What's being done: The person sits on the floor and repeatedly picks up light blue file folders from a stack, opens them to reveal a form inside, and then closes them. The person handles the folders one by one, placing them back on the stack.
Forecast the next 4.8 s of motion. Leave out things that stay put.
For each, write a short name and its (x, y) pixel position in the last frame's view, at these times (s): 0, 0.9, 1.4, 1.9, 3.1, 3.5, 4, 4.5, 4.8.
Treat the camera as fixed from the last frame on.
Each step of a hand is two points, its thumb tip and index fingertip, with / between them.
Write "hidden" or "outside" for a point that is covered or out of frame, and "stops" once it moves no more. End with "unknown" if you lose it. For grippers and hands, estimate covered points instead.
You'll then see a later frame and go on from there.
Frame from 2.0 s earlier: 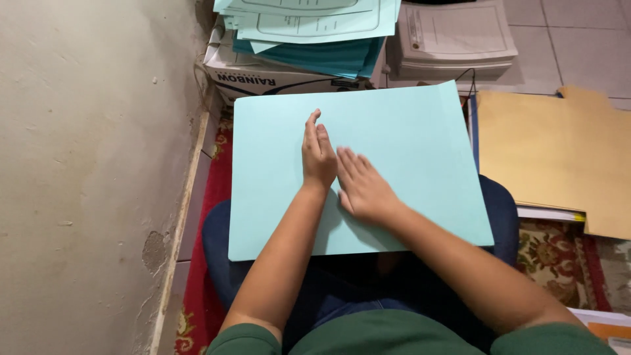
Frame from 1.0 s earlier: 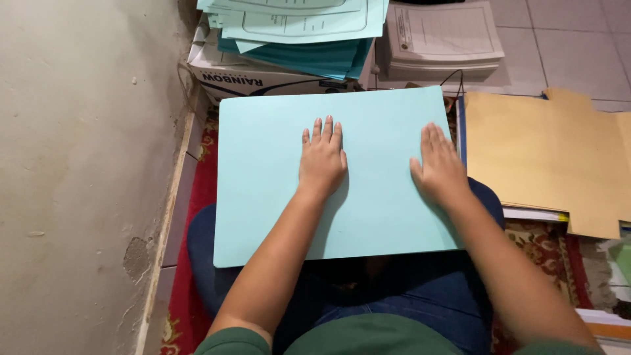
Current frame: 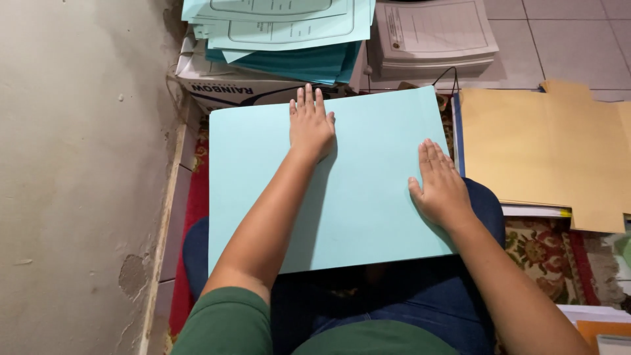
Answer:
light blue printed file folder: (276, 6) (276, 6) (276, 6) (276, 6) (276, 6) (278, 4) (270, 10) (319, 154) (332, 170)
left hand: (333, 115)/(318, 93) (316, 128)/(303, 105) (297, 124)/(293, 102) (296, 125)/(293, 102) (297, 122)/(289, 102) (295, 120)/(284, 102) (294, 120)/(290, 103) (307, 165)/(304, 161) (305, 178)/(300, 174)
right hand: (411, 180)/(421, 148) (306, 193)/(311, 159) (312, 179)/(316, 149) (306, 178)/(317, 148) (326, 115)/(326, 103) (350, 15)/(362, 5) (345, 10)/(347, 14) (393, 219)/(385, 223) (462, 210)/(423, 205)

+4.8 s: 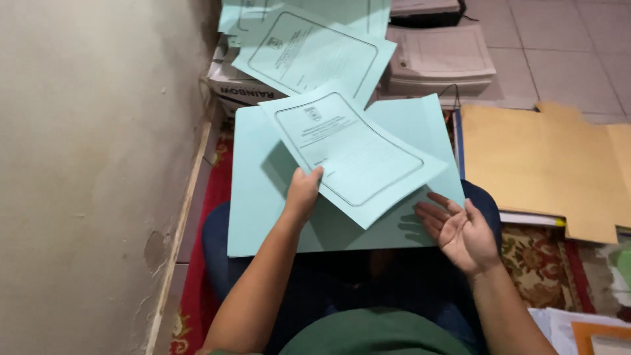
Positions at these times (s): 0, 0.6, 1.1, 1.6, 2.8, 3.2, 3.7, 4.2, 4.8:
light blue printed file folder: (350, 156) (357, 192) (343, 182) (347, 179) (401, 166) (394, 164) (393, 166) (392, 167) (396, 159)
light blue printed file folder: (315, 59) (315, 59) (312, 53) (314, 38) stops
left hand: (325, 163)/(318, 163) (328, 191)/(316, 180) (313, 193)/(315, 180) (313, 184)/(308, 194) (343, 182)/(340, 160) (348, 187)/(341, 158) (349, 190)/(341, 159) (349, 191)/(341, 159) (344, 182)/(341, 159)
right hand: (465, 197)/(430, 194) (424, 190)/(417, 176) (368, 67)/(371, 73) (393, 144)/(388, 138) (443, 182)/(453, 152) (435, 183)/(445, 151) (437, 183)/(448, 152) (439, 181)/(445, 158) (460, 163)/(433, 160)

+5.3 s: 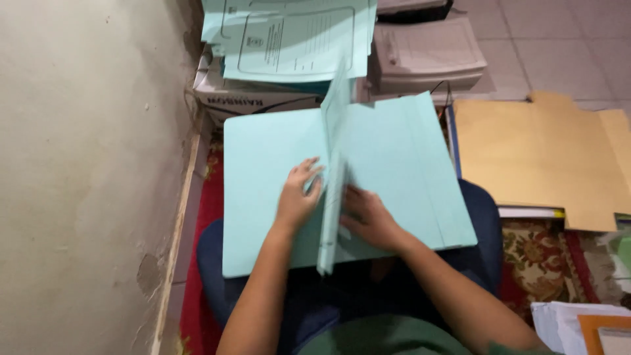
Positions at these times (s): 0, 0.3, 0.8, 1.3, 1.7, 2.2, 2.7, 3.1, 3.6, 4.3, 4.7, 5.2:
left hand: (316, 182)/(319, 166) (210, 165)/(216, 148) (341, 166)/(348, 148) (341, 171)/(346, 154) (341, 173)/(346, 154) (343, 173)/(346, 153) (345, 171)/(342, 151) stops
right hand: (338, 221)/(334, 198) (337, 225)/(329, 201) (339, 228)/(334, 203) (406, 198)/(418, 177) (421, 194)/(438, 173) (393, 170)/(406, 145) (405, 170)/(420, 148) (393, 133)/(407, 112) (407, 180)/(417, 154) (392, 129)/(404, 108) (410, 185)/(420, 159) (391, 126)/(404, 104)

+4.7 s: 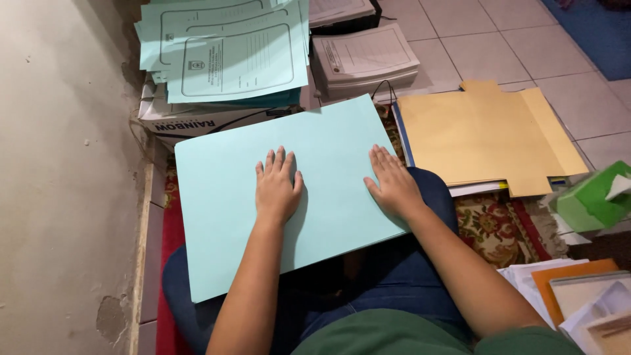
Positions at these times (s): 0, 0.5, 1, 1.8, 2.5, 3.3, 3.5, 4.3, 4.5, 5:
left hand: (298, 174)/(292, 155) (298, 175)/(292, 156) (297, 174)/(291, 155) (296, 173)/(289, 154) (296, 173)/(288, 155) (295, 172)/(287, 154) (295, 172)/(287, 154) (295, 172)/(287, 154) (306, 183)/(300, 162) (315, 212)/(303, 189)
right hand: (364, 179)/(370, 153) (338, 127)/(347, 106) (358, 164)/(365, 139) (342, 128)/(349, 107) (355, 148)/(366, 123) (360, 159)/(370, 135) (365, 174)/(375, 147) (341, 136)/(350, 114) (347, 157)/(358, 134) (348, 162)/(357, 137)

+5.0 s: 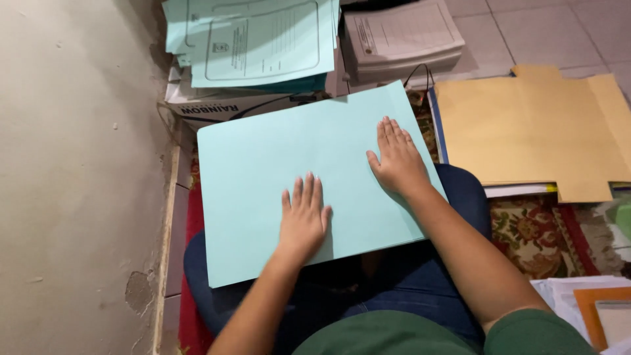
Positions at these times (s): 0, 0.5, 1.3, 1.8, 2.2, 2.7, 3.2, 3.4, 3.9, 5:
light blue printed file folder: (320, 182) (317, 174) (313, 180) (311, 180) (310, 189) (317, 186) (316, 192) (312, 187) stops
left hand: (329, 205)/(319, 180) (309, 132)/(294, 114) (288, 175)/(285, 151) (295, 174)/(290, 154) (298, 172)/(289, 154) (298, 172)/(290, 153) (309, 181)/(303, 160) (314, 180)/(319, 159) (304, 126)/(296, 109) (305, 153)/(298, 131)
right hand: (369, 154)/(381, 126) (368, 153)/(380, 126) (288, 162)/(282, 133) (323, 125)/(331, 102) (383, 158)/(400, 133) (364, 112)/(381, 90) (372, 148)/(388, 123) (372, 159)/(387, 134) (372, 157)/(387, 130) (322, 176)/(320, 147)

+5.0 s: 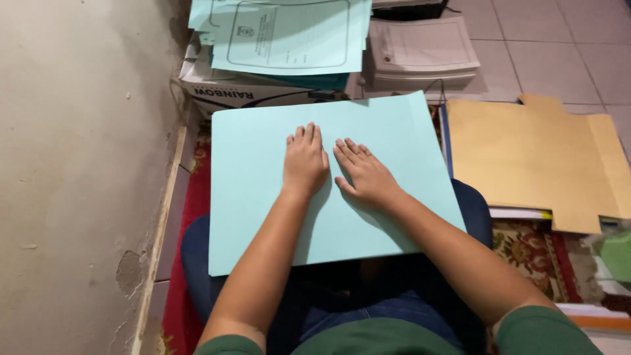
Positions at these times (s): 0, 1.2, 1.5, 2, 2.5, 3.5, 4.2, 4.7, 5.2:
light blue printed file folder: (289, 34) (289, 34) (287, 30) (291, 36) (324, 132) (382, 164) (380, 175) stops
left hand: (324, 150)/(318, 128) (316, 148)/(316, 131) (315, 147)/(316, 131) (313, 139)/(313, 125) (293, 144)/(294, 138) (301, 169)/(301, 151) (327, 184)/(323, 158) stops
right hand: (338, 176)/(338, 147) (356, 74)/(356, 68) (360, 65)/(358, 68) (360, 71)/(355, 74) (383, 198)/(393, 183) (438, 185)/(437, 165) (441, 189)/(438, 169) stops

